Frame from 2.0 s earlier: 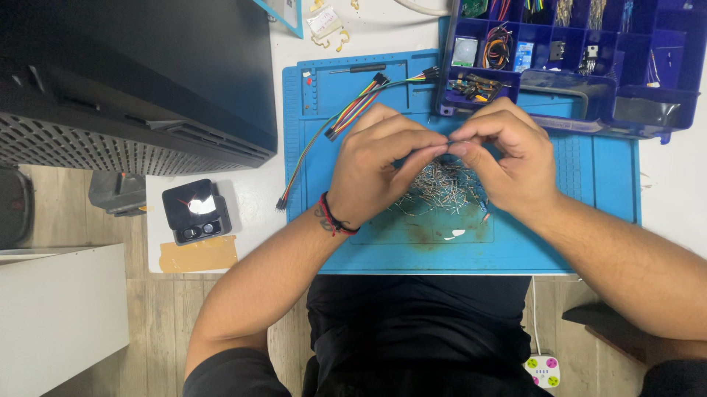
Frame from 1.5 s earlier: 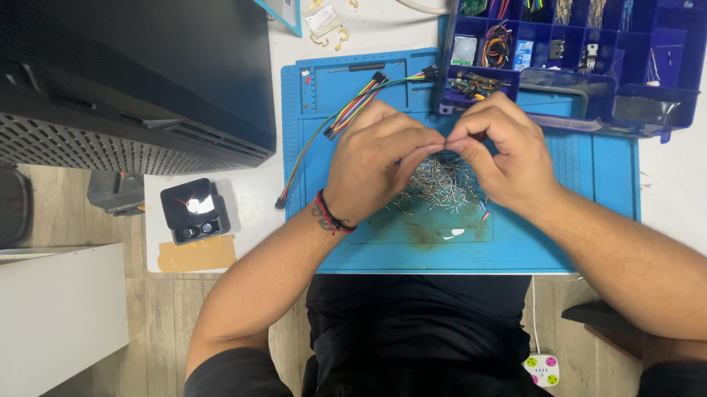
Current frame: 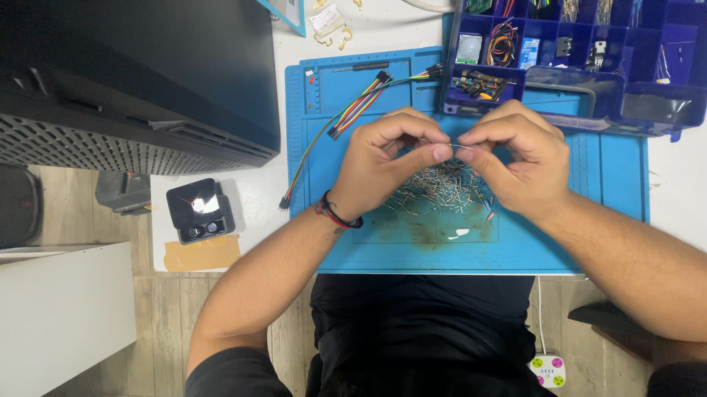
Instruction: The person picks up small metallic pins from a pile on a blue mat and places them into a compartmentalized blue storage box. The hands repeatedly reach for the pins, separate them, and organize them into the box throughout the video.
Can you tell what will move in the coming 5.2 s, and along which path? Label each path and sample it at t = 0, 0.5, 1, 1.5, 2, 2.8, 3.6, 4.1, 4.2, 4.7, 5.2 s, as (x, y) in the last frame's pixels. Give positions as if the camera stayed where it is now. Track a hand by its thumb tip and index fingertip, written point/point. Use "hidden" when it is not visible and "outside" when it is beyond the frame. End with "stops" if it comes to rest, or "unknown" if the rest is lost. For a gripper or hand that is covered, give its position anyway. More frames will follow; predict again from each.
small resistor with wire leads: (454, 146) (453, 138) (449, 142) (453, 139) (450, 134) (449, 137) (537, 68) hidden hidden hidden hidden
left hand: (452, 153)/(448, 141) (442, 144)/(448, 139) (442, 146)/(449, 141) (441, 145)/(453, 139) (444, 141)/(450, 136) (439, 143)/(451, 136) (443, 140)/(445, 109) (432, 132)/(436, 110) (432, 138)/(435, 118) (429, 168)/(451, 148) (437, 154)/(426, 159)
right hand: (457, 145)/(465, 137) (458, 134)/(459, 134) (451, 137)/(456, 138) (456, 134)/(461, 136) (459, 131)/(464, 108) (453, 139)/(459, 130) (550, 50)/(562, 47) unknown

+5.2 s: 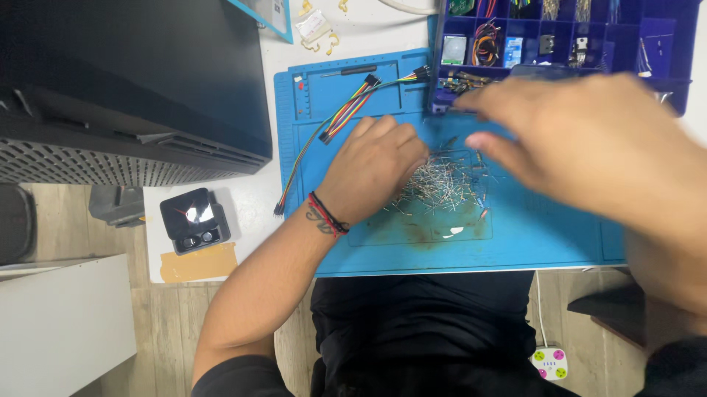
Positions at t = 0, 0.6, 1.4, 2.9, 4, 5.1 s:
small resistor with wire leads: hidden (431, 141) (434, 145) (449, 143) (439, 145) (439, 136)
left hand: (427, 155)/(416, 160) (428, 149)/(425, 144) (421, 151)/(433, 144) (439, 156)/(439, 149) (437, 155)/(439, 149) (429, 141)/(434, 136)
right hand: (480, 142)/(468, 102) (438, 143)/(439, 138) (442, 135)/(442, 141) (464, 126)/(462, 131) (449, 139)/(447, 139) (444, 137)/(452, 126)

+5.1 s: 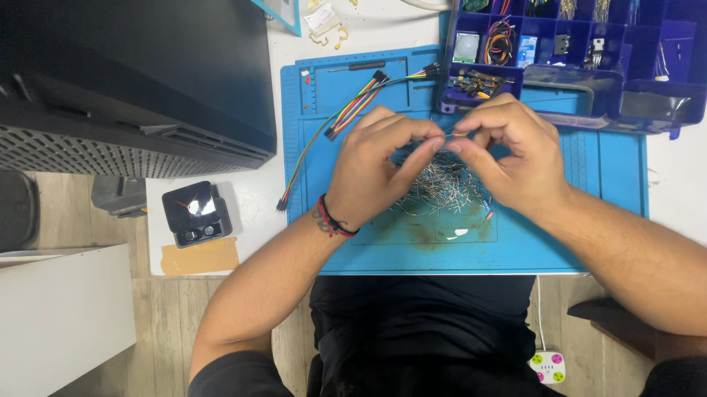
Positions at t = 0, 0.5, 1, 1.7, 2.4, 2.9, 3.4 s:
right hand: (454, 137)/(462, 126) (457, 129)/(456, 128) (459, 127)/(462, 126) (455, 128)/(461, 133) (448, 135)/(456, 142) (451, 133)/(456, 134) (445, 138)/(451, 142)

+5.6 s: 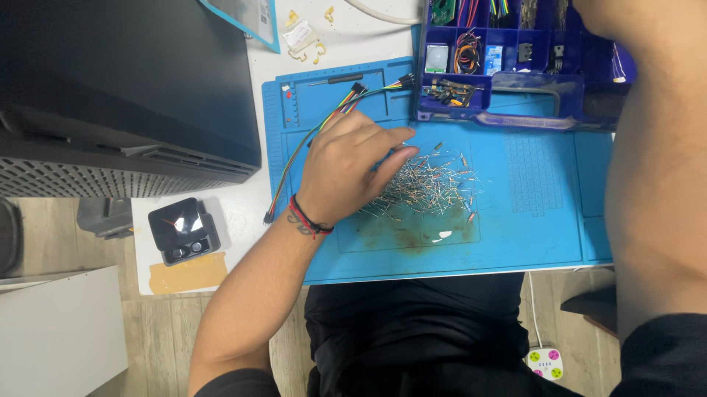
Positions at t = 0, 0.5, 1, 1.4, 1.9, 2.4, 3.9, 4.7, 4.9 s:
small resistor with wire leads: hidden hidden hidden hidden (414, 155) (426, 144) stops
left hand: (409, 149)/(411, 133) (386, 159)/(408, 151) (400, 165)/(395, 171) (395, 164)/(391, 166) (406, 158)/(407, 156) (413, 154)/(415, 142) (415, 152)/(415, 146) (414, 152)/(415, 152) (419, 155)/(414, 143)

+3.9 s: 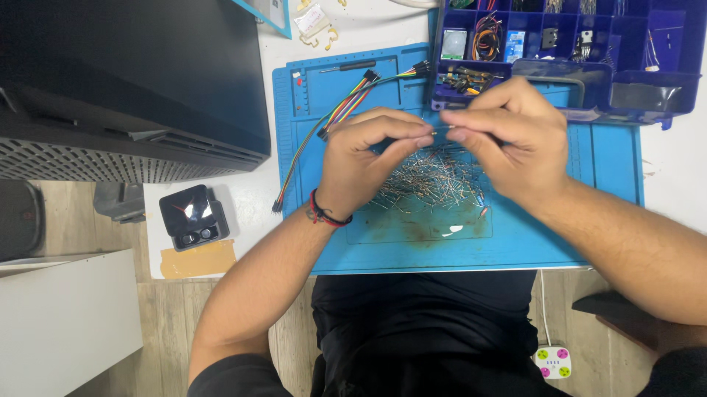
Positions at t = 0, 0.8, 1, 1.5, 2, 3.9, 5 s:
left hand: (428, 141)/(428, 134) (427, 141)/(429, 141) (432, 144)/(428, 131) (433, 139)/(434, 136) (432, 141)/(437, 137) (401, 128)/(412, 122) (419, 136)/(413, 137)
right hand: (450, 127)/(449, 115) (448, 127)/(446, 129) (450, 125)/(446, 126) (435, 137)/(430, 136) (438, 136)/(433, 137) outside/(573, 8) (436, 140)/(430, 123)

